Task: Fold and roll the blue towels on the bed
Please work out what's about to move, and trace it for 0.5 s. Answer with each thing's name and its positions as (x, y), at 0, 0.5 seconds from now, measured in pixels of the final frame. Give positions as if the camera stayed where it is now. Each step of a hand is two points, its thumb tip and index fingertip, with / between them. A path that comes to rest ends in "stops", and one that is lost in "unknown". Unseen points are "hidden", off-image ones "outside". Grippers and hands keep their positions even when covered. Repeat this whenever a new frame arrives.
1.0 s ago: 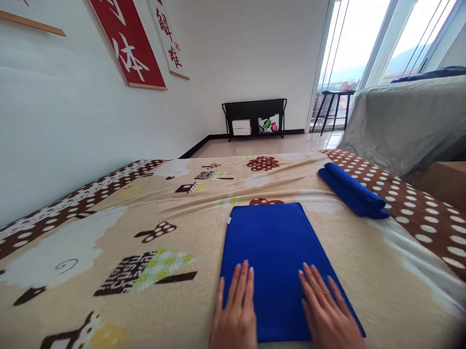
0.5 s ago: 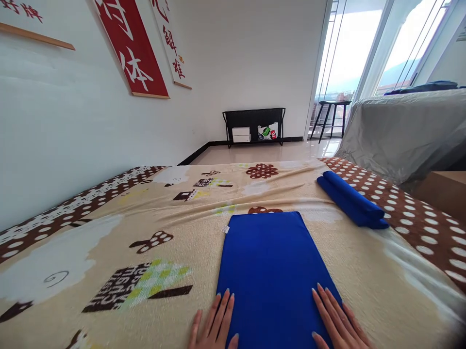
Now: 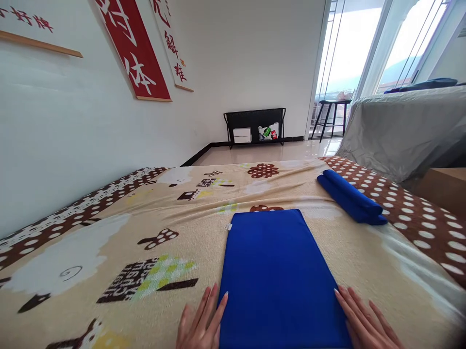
left hand: (218, 316)/(236, 289) (259, 223)/(260, 211)
right hand: (342, 320)/(329, 291) (260, 225)/(257, 212)

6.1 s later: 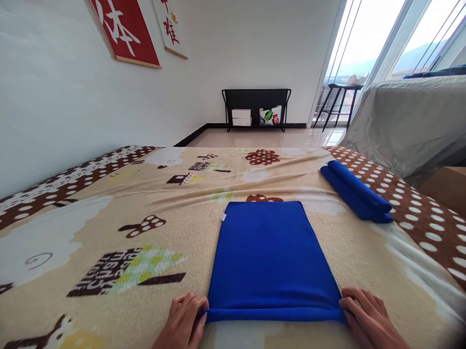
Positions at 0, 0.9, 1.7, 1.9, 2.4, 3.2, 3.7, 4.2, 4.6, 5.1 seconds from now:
left hand: (201, 314)/(210, 307) (253, 315)/(256, 289) (225, 298)/(229, 270) (252, 299)/(260, 269) (216, 296)/(226, 270) (209, 300)/(225, 294) (252, 302)/(265, 286) (240, 299)/(253, 276) (227, 286)/(230, 262) (242, 282)/(245, 255)
right hand: (348, 314)/(342, 305) (291, 317)/(283, 290) (323, 310)/(324, 276) (294, 300)/(285, 273) (326, 300)/(320, 270) (333, 294)/(324, 289) (299, 303)/(281, 286) (302, 300)/(288, 275) (313, 296)/(313, 266) (293, 287)/(296, 257)

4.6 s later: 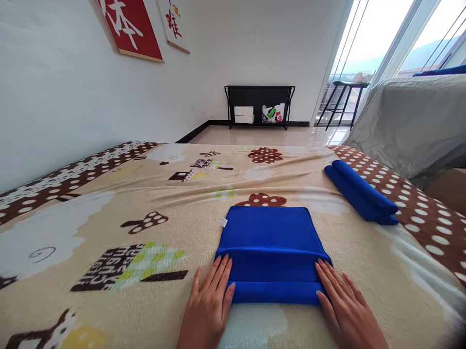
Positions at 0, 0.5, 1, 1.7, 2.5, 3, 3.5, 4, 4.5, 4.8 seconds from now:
blue towel with white tag: (272, 254) (272, 254) (273, 256) (273, 277) (272, 276) (270, 277) (270, 275) (271, 274) (271, 269) (270, 275)
left hand: (230, 285)/(233, 261) (245, 282)/(248, 255) (222, 306)/(234, 291) (211, 325)/(223, 320) (213, 313)/(224, 287) (237, 309)/(243, 284) (250, 306)/(255, 281) (260, 303)/(263, 278) (265, 294)/(270, 270) (221, 289)/(224, 267)
right hand: (317, 297)/(317, 267) (296, 288)/(299, 257) (340, 309)/(329, 287) (336, 318)/(334, 317) (328, 321)/(324, 288) (305, 317)/(303, 288) (298, 308)/(294, 283) (284, 300)/(281, 276) (273, 297)/(270, 270) (318, 292)/(315, 264)

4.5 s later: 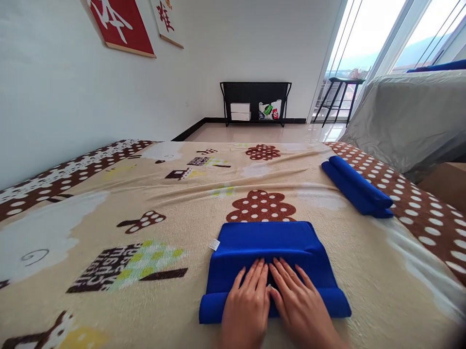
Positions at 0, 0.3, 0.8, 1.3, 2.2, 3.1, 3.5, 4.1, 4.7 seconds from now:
left hand: (265, 289)/(269, 266) (221, 286)/(223, 263) (230, 279)/(231, 256) (249, 272)/(251, 248) (256, 263)/(260, 242) (231, 244)/(232, 227) (239, 237)/(241, 222) (230, 219)/(227, 221) (227, 218)/(226, 219)
right hand: (273, 291)/(269, 265) (317, 285)/(314, 258) (308, 275)/(306, 250) (286, 269)/(282, 246) (282, 262)/(277, 244) (297, 243)/(301, 225) (289, 242)/(287, 223) (301, 217)/(306, 221) (303, 217)/(306, 220)

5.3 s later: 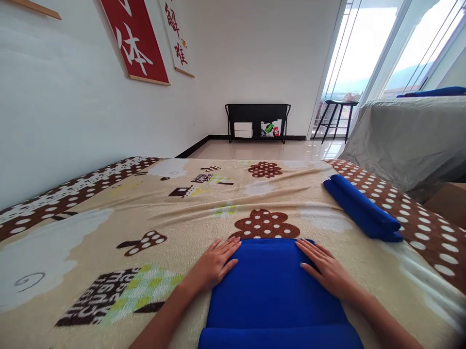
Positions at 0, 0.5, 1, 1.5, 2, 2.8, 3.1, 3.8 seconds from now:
left hand: (239, 263)/(247, 244) (211, 327)/(233, 307) unknown
right hand: (300, 268)/(292, 244) (340, 325)/(325, 295) (339, 348)/(320, 329) (326, 339)/(310, 318) (308, 342)/(299, 310) (294, 311)/(291, 282) (302, 303)/(292, 279) (329, 314)/(315, 288)

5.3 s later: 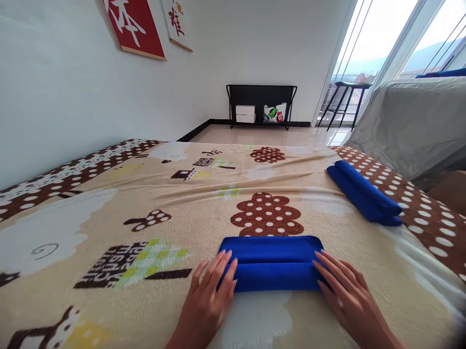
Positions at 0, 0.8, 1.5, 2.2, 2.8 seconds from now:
blue towel with white tag: (272, 264) (273, 267) (272, 263) (270, 257) (329, 296)
left hand: (232, 279)/(241, 259) (248, 275)/(260, 257) (254, 278)/(262, 252) (230, 268)/(231, 255) (256, 337)/(264, 302)
right hand: (321, 285)/(311, 261) (304, 273)/(289, 256) (301, 277)/(284, 255) (313, 267)/(308, 252) (418, 270)/(390, 252)

